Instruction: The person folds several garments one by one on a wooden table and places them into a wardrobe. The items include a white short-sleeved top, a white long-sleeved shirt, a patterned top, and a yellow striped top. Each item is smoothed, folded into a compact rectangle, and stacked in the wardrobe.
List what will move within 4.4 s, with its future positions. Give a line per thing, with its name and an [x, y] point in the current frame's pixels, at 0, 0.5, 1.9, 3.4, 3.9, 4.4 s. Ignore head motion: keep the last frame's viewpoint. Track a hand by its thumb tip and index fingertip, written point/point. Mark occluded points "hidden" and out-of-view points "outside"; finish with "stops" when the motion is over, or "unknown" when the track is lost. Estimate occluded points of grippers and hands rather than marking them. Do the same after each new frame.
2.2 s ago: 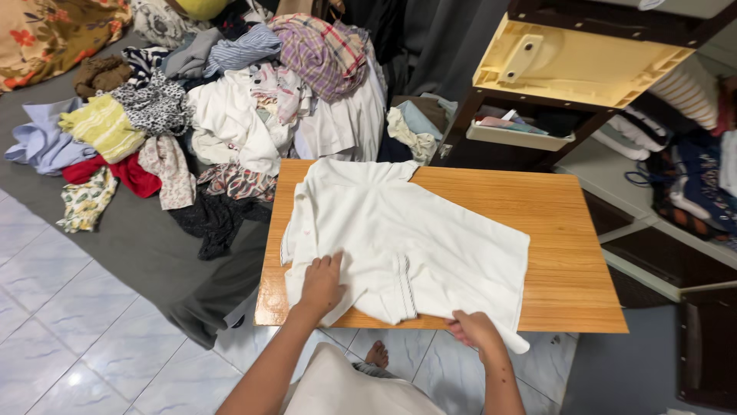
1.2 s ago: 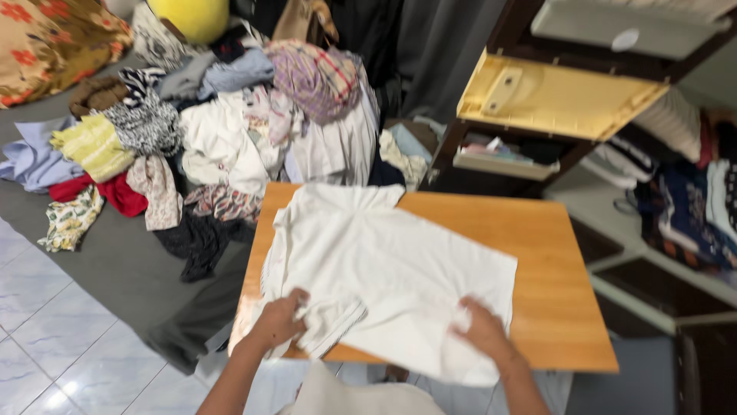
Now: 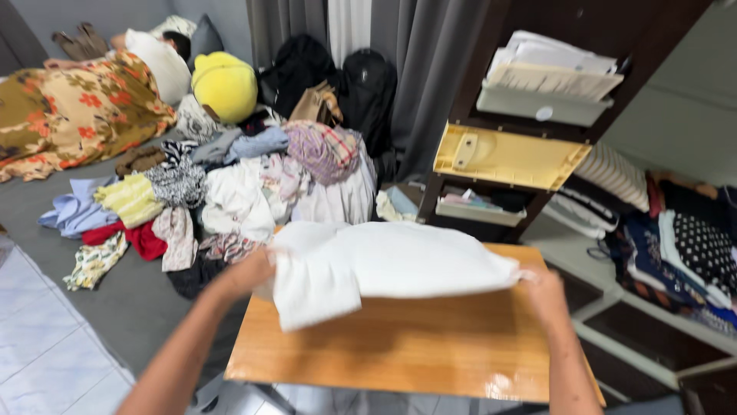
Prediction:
white short-sleeved top: [380, 263] [380, 315] [382, 306] [400, 297] [393, 291] [392, 285]
left hand: [282, 263]/[292, 257] [297, 386]/[307, 386] [266, 340]/[266, 349] [330, 260]/[320, 248] [333, 244]/[333, 241] [310, 291]/[312, 285]
right hand: [525, 277]/[516, 271] [519, 393]/[512, 388] [510, 342]/[510, 342] [368, 280]/[379, 265] [372, 254]/[376, 243] [362, 299]/[359, 291]

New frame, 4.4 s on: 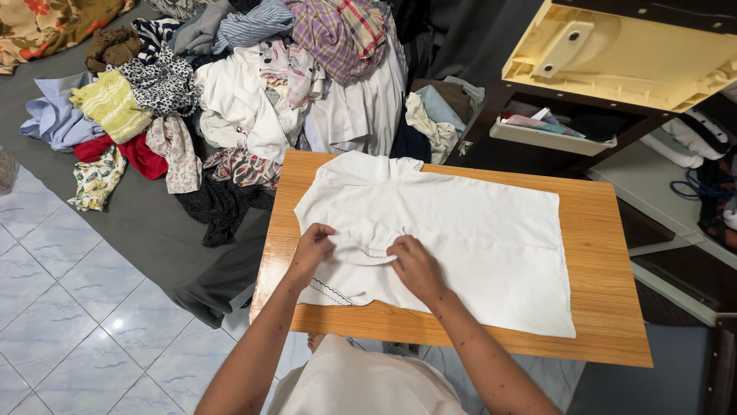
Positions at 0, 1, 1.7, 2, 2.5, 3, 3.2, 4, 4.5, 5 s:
white short-sleeved top: [432, 242] [421, 255] [425, 254] [426, 255] [431, 231] [412, 254] [414, 257] [416, 256] [422, 264] [423, 265]
left hand: [331, 244]/[333, 235] [344, 280]/[336, 256] [360, 169]/[342, 151] [359, 154]/[353, 147] [340, 176]/[332, 139] [314, 286]/[341, 275] [315, 287]/[338, 280] [324, 245]/[324, 218] [322, 236]/[315, 227] [320, 238]/[310, 216]
right hand: [395, 261]/[391, 253] [474, 280]/[485, 255] [533, 203]/[523, 172] [532, 189]/[525, 183] [566, 204]/[565, 196] [548, 285]/[541, 279] [546, 293]/[539, 279] [390, 252]/[389, 241] [387, 237]/[389, 218] [395, 249]/[406, 228]

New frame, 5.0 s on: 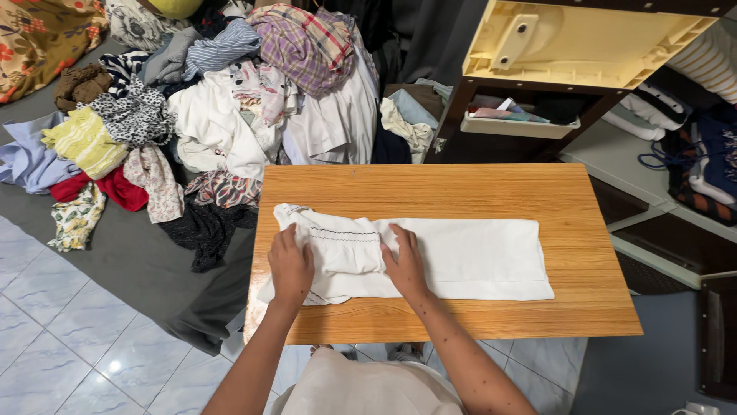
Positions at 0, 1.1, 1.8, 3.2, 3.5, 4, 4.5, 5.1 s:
white short-sleeved top: [412, 258] [417, 259] [424, 252] [435, 238] [413, 244] [397, 243] [376, 251] [415, 228]
left hand: [309, 245]/[297, 225] [458, 273]/[449, 244] [468, 235]/[462, 234] [426, 212]/[433, 223] [386, 227]/[382, 226] [355, 231]/[354, 233] [344, 262]/[343, 241] [379, 215]/[396, 219]
right hand: [384, 247]/[392, 224] [532, 259]/[532, 258] [487, 247]/[482, 231] [422, 234]/[418, 216] [414, 244]/[416, 213] [423, 235]/[441, 223] [402, 236]/[409, 228] [417, 267]/[386, 262]

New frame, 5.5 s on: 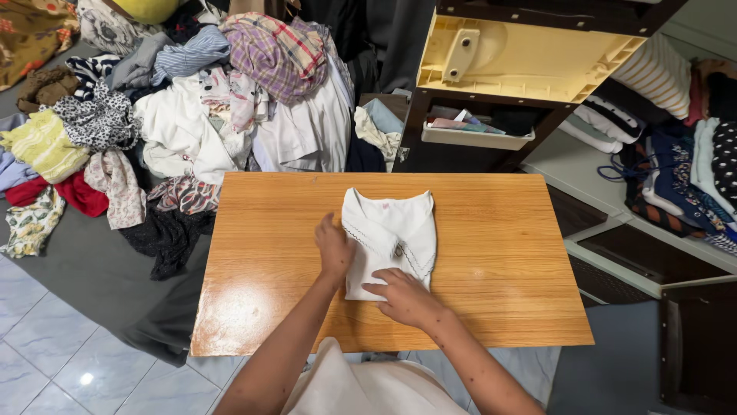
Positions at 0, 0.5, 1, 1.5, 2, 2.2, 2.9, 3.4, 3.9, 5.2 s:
white short-sleeved top: [389, 242] [390, 246] [390, 250] [392, 256] [401, 266] [406, 273] [601, 308] outside outside outside
left hand: [351, 234]/[333, 213] [374, 260]/[370, 241] [361, 264]/[365, 256] [366, 260]/[344, 258] [373, 267]/[376, 257] [377, 270]/[385, 266] [555, 286]/[561, 267] [689, 279]/[701, 281] outside outside
right hand: [383, 298]/[363, 283] [419, 270]/[425, 251] [414, 265]/[415, 250] [414, 268]/[434, 259] [414, 277]/[409, 268] [424, 286]/[414, 279] [609, 334]/[592, 306] outside outside outside

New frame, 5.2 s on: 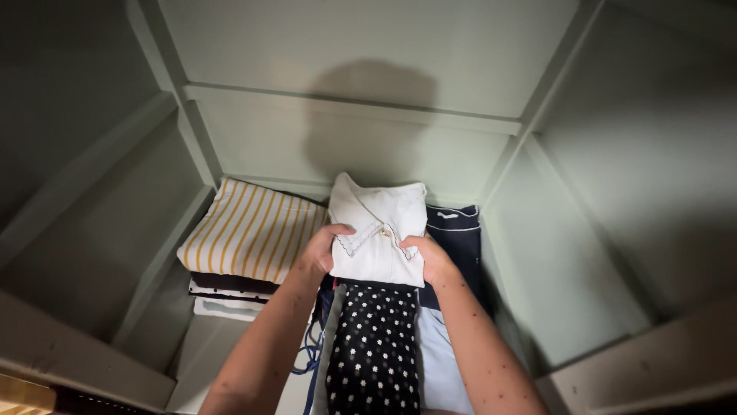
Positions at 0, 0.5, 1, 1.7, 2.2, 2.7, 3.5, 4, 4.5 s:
left hand: [353, 230]/[361, 229] [357, 238]/[329, 211] [277, 291]/[276, 275] outside unknown
right hand: [402, 243]/[399, 227] [400, 245]/[416, 226] [326, 293]/[341, 257] outside outside outside outside outside outside

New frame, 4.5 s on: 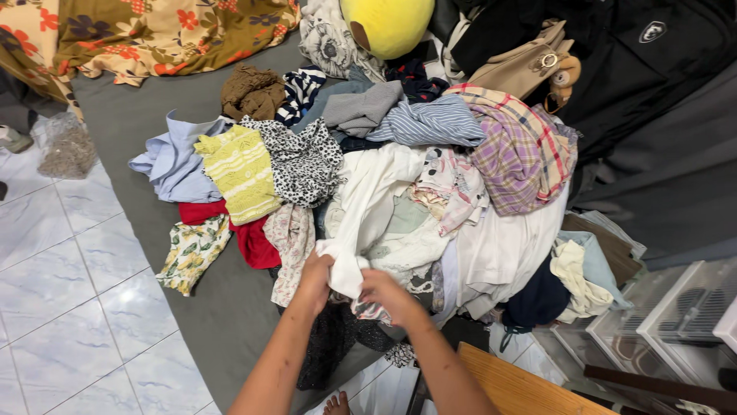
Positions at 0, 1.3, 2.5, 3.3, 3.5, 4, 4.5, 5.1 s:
white long-sleeved shirt: [363, 213] outside outside outside outside outside outside outside
left hand: [334, 256]/[341, 244] outside/[618, 409] outside outside outside outside outside outside
right hand: [364, 275]/[355, 270] outside outside outside outside outside outside outside

